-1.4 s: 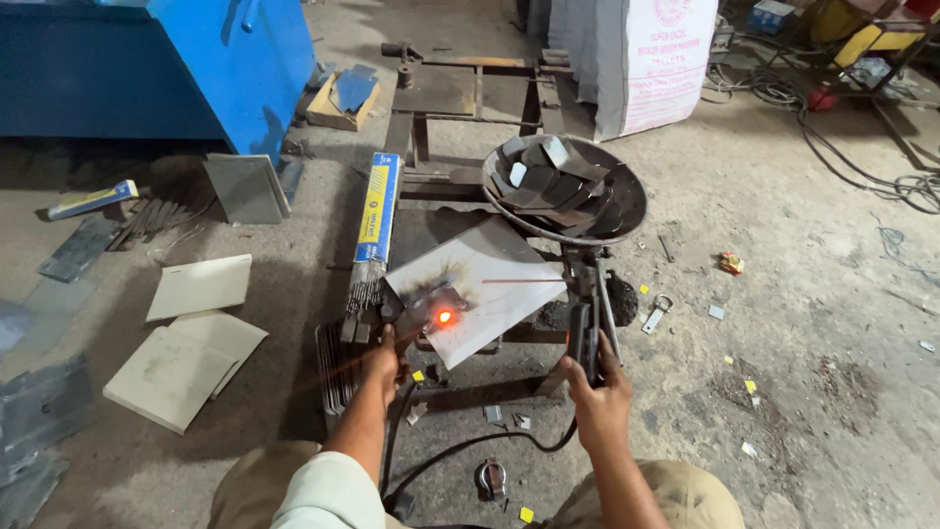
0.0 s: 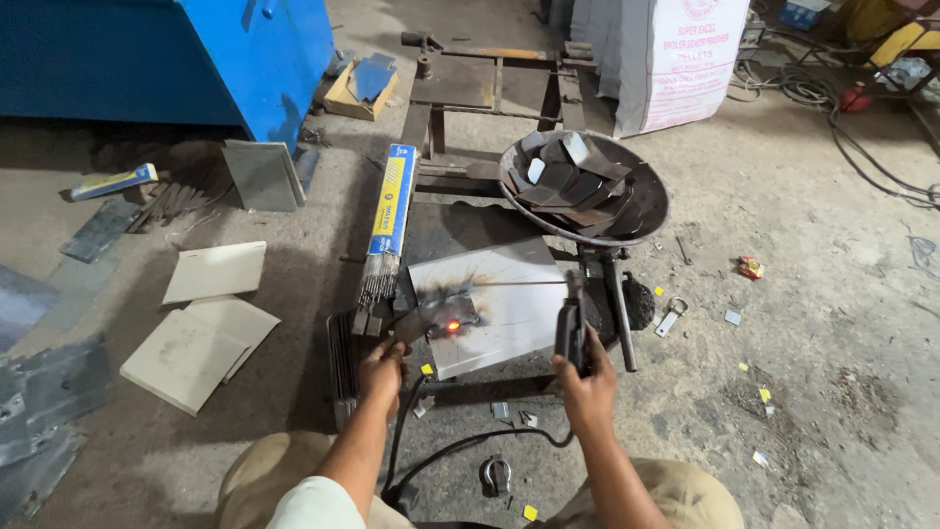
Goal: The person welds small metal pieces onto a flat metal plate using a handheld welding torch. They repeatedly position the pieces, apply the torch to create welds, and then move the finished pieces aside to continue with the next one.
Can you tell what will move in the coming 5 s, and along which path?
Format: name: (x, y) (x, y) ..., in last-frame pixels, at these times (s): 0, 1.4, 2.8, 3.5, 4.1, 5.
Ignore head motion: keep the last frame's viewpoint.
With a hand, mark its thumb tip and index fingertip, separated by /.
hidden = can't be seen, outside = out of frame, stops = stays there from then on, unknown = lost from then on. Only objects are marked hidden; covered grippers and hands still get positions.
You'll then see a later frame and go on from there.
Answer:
black welding electrode holder: (571, 331) (558, 332) (552, 335) (550, 338) (611, 380) outside
light grey metal plate with welded strip: (485, 306) (490, 304) (491, 300) (491, 304) (487, 303) (463, 300)
left hand: (405, 336)/(404, 325) (400, 362)/(391, 342) (405, 363)/(399, 338) (402, 364)/(392, 325) (401, 358)/(389, 325) (385, 308)/(390, 318)
right hand: (557, 356)/(579, 329) (536, 365)/(564, 327) (530, 370)/(553, 325) (528, 371)/(552, 324) (629, 358)/(599, 368) outside

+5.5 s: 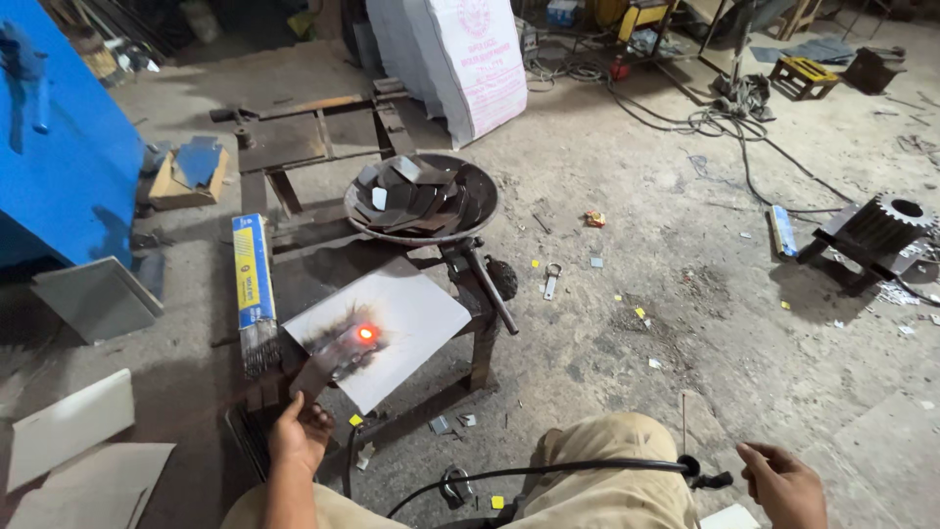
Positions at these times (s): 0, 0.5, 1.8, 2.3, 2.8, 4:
light grey metal plate with welded strip: (378, 332) (363, 275) outside outside outside hidden
left hand: (298, 372)/(311, 382) (404, 245)/(412, 264) (469, 305)/(462, 322) unknown
right hand: (736, 437)/(735, 441) (639, 411)/(627, 400) outside outside (600, 405)/(597, 389) (541, 422)/(538, 406)

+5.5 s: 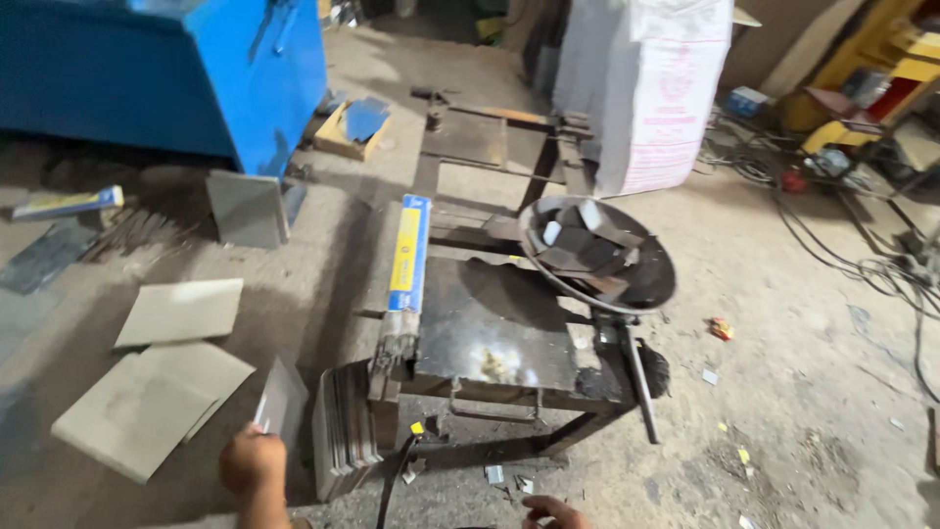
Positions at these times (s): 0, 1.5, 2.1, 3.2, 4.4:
light grey metal plate: (280, 400) (478, 324) (482, 327) (490, 335) (490, 335)
dark rusty metal strip: hidden hidden hidden (591, 300) (525, 409)
left hand: (267, 421)/(260, 416) (428, 352)/(441, 336) (434, 361)/(441, 343) (457, 421)/(457, 410) (508, 435)/(510, 424)
right hand: (511, 505)/(509, 481) (524, 484)/(525, 469) (523, 497)/(524, 478) (592, 297)/(598, 280) (557, 369)/(569, 368)

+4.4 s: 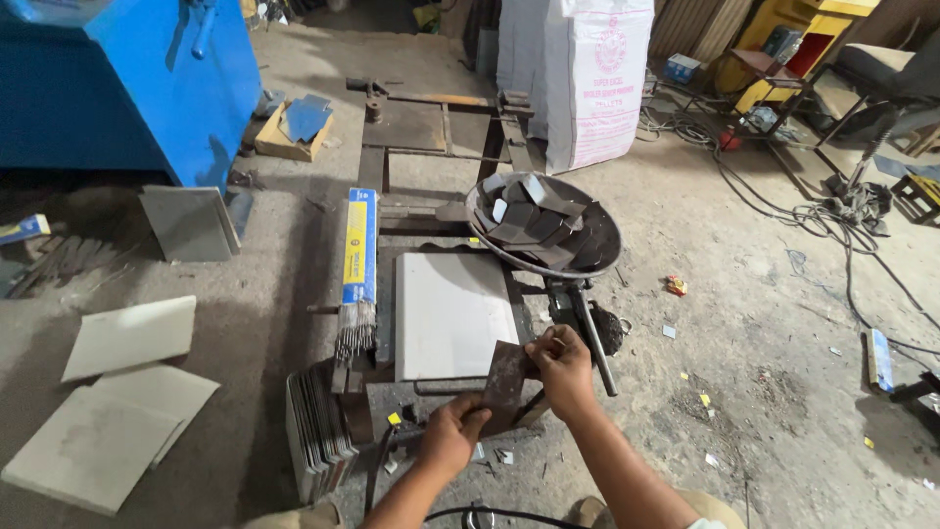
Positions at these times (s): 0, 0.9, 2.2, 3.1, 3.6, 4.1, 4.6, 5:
black welding electrode holder: hidden hidden hidden hidden outside (673, 441) (500, 370) (496, 375)
dark rusty metal strip: (504, 386) (448, 360) (446, 368) (448, 360) stops
left hand: (490, 413)/(491, 403) (447, 376)/(438, 368) (442, 389)/(432, 380) (444, 379)/(436, 371) (443, 364)/(436, 361) (441, 367)/(426, 369) (441, 371)/(427, 390) (440, 372)/(422, 393)
right hand: (529, 344)/(541, 341) (575, 382)/(568, 374) (508, 364)/(518, 361) (667, 478)/(672, 465) (745, 479)/(728, 496) (697, 407)/(678, 414) (483, 408)/(517, 341) (481, 411)/(511, 353)

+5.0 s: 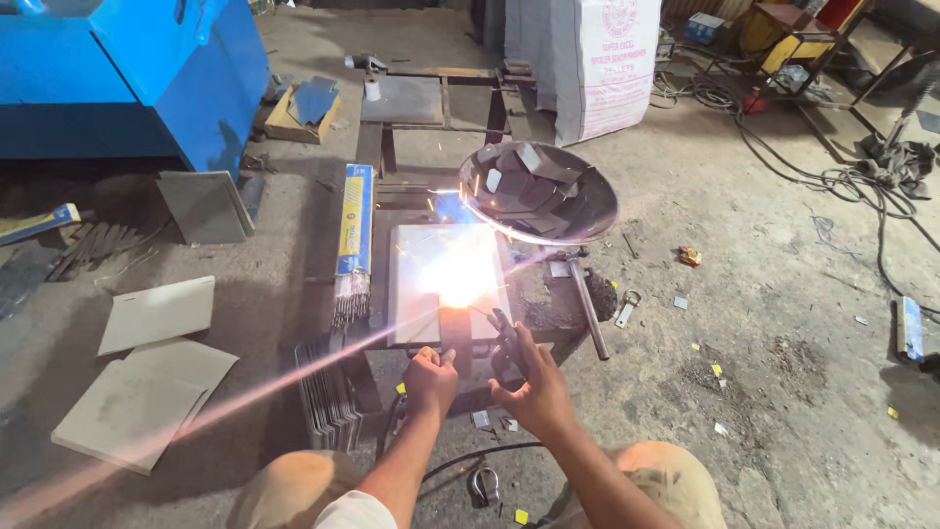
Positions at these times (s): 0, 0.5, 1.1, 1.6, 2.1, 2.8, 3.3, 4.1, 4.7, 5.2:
black welding electrode holder: (507, 350) (536, 332) (532, 337) (532, 339) (530, 339) (527, 342) (524, 340) (565, 347) (459, 405) (460, 401)
dark rusty metal strip: (455, 332) (453, 331) (452, 333) (453, 333) (452, 334) (452, 334) (452, 333) (454, 331) (476, 333) (476, 333)
left hand: (453, 348)/(437, 369) (453, 349)/(438, 362) (446, 352)/(431, 366) (453, 348)/(434, 368) (446, 347)/(434, 363) (451, 348)/(433, 368) (449, 349)/(431, 368) (455, 345)/(439, 364) (478, 365)/(465, 373) (496, 369)/(473, 388)
right hand: (493, 385)/(522, 328) (504, 362)/(547, 317) (505, 364)/(525, 324) (506, 362)/(525, 333) (501, 366)/(526, 328) (499, 369)/(538, 316) (498, 371)/(531, 316) (552, 355)/(563, 325) (478, 435)/(475, 396) (475, 432)/(470, 389)

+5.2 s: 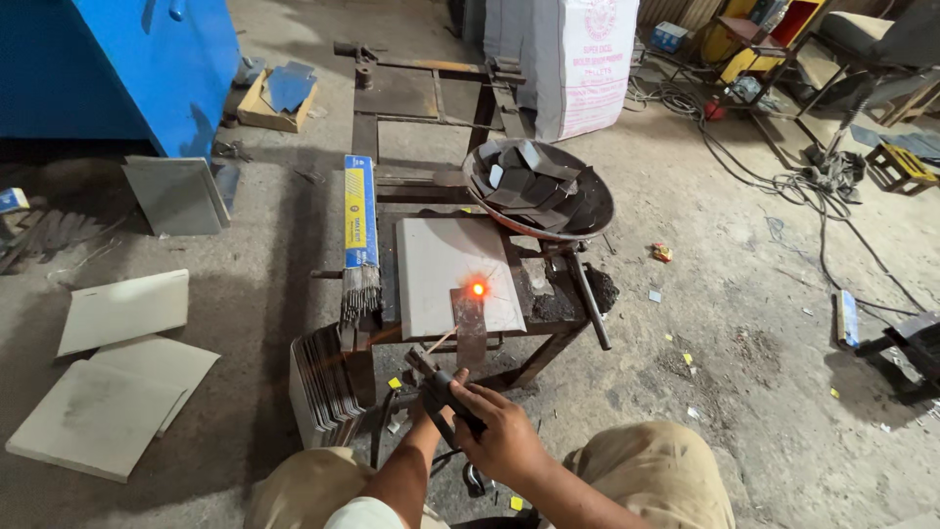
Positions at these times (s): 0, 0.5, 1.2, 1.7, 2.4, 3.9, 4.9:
black welding electrode holder: (445, 394) (445, 387) (451, 388) (453, 385) (449, 386) (452, 387) (499, 353)
left hand: (476, 362)/(451, 381) (484, 361)/(460, 380) (480, 362)/(461, 374) (479, 366)/(462, 367) (482, 393)/(466, 376) (478, 426)/(461, 410) (429, 428)/(426, 363)
right hand: (461, 423)/(455, 381) (462, 417)/(457, 376) (460, 411)/(456, 377) (464, 404)/(464, 381) (460, 406)/(462, 373) (461, 399)/(458, 364) (473, 384)/(509, 337)

